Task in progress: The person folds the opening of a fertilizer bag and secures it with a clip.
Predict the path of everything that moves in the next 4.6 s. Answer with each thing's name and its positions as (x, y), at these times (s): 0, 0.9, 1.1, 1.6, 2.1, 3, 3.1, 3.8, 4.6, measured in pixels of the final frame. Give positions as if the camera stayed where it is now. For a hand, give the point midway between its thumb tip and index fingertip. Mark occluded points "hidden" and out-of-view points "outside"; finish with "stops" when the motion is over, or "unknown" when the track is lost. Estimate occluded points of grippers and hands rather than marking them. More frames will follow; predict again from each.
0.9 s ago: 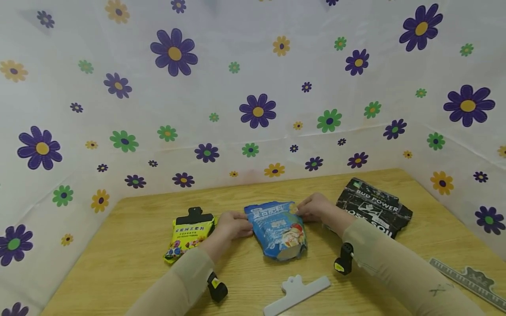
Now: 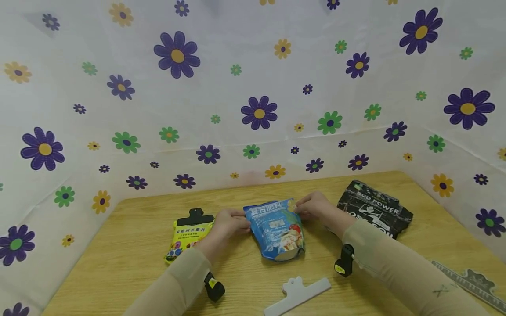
blue fertilizer bag: (276, 229) (270, 223) (268, 222) (263, 217) (260, 214) (260, 211) (260, 211) (261, 213) (261, 215)
left hand: (241, 215) (235, 207) (233, 204) (228, 200) (226, 197) (226, 196) (226, 197) (227, 199) (226, 204)
right hand: (285, 206) (281, 199) (279, 197) (277, 193) (274, 191) (276, 190) (276, 190) (277, 196) (279, 202)

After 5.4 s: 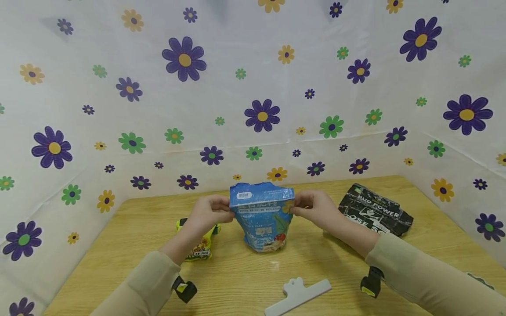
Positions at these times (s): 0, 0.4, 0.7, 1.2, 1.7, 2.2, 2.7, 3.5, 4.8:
left hand: (229, 208) (230, 208) (230, 206) (227, 201) (224, 194) (224, 196) (227, 199) (229, 202) (229, 204)
right hand: (281, 206) (280, 206) (280, 206) (281, 198) (280, 193) (276, 201) stops

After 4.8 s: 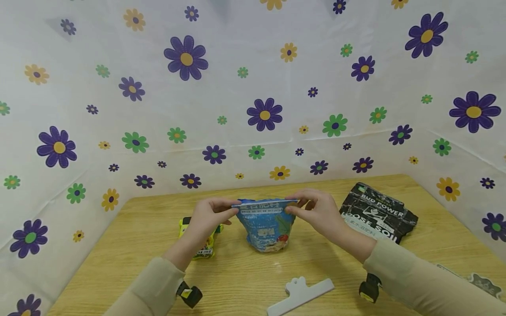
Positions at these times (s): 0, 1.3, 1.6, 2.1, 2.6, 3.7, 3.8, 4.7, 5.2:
right hand: (276, 202) (278, 202) (278, 201) (277, 202) (279, 202) (279, 202) (279, 201) (285, 203) (287, 209)

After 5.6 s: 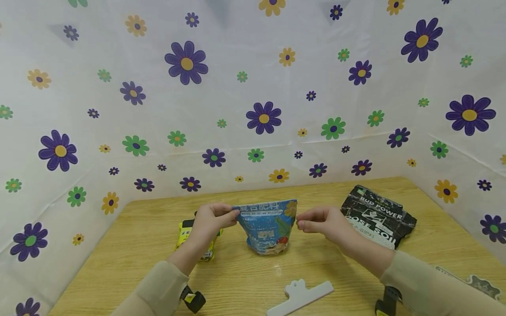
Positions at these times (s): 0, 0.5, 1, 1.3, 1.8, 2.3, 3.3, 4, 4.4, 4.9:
right hand: (286, 216) (284, 226) (283, 239) (281, 247) (282, 258) (281, 264) (280, 277) (282, 279) (285, 278) (284, 274)

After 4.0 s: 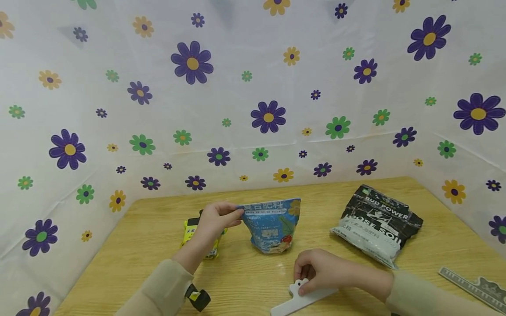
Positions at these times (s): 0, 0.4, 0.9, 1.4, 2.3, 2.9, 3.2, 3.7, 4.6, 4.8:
white bag clip: (303, 297) (304, 293) (302, 289) (301, 284) (301, 279) (297, 273) (295, 267) (292, 260) (290, 254) (289, 251)
right hand: (286, 278) (289, 277) (288, 272) (286, 266) (284, 264) (279, 255) (277, 250) (274, 244) (273, 239) (273, 236)

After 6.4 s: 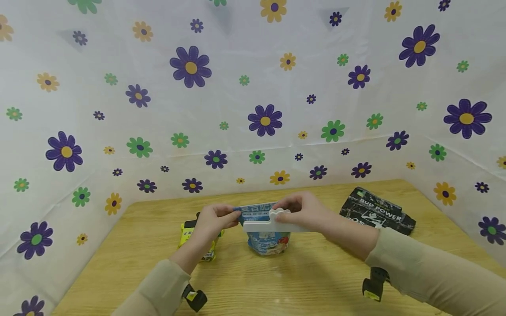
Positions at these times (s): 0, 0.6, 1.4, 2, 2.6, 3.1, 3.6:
white bag clip: (278, 224) (277, 213) (275, 206) (272, 201) (271, 198) (270, 204) (267, 205)
right hand: (265, 211) (264, 202) (262, 194) (259, 191) (259, 188) (257, 195) (254, 196)

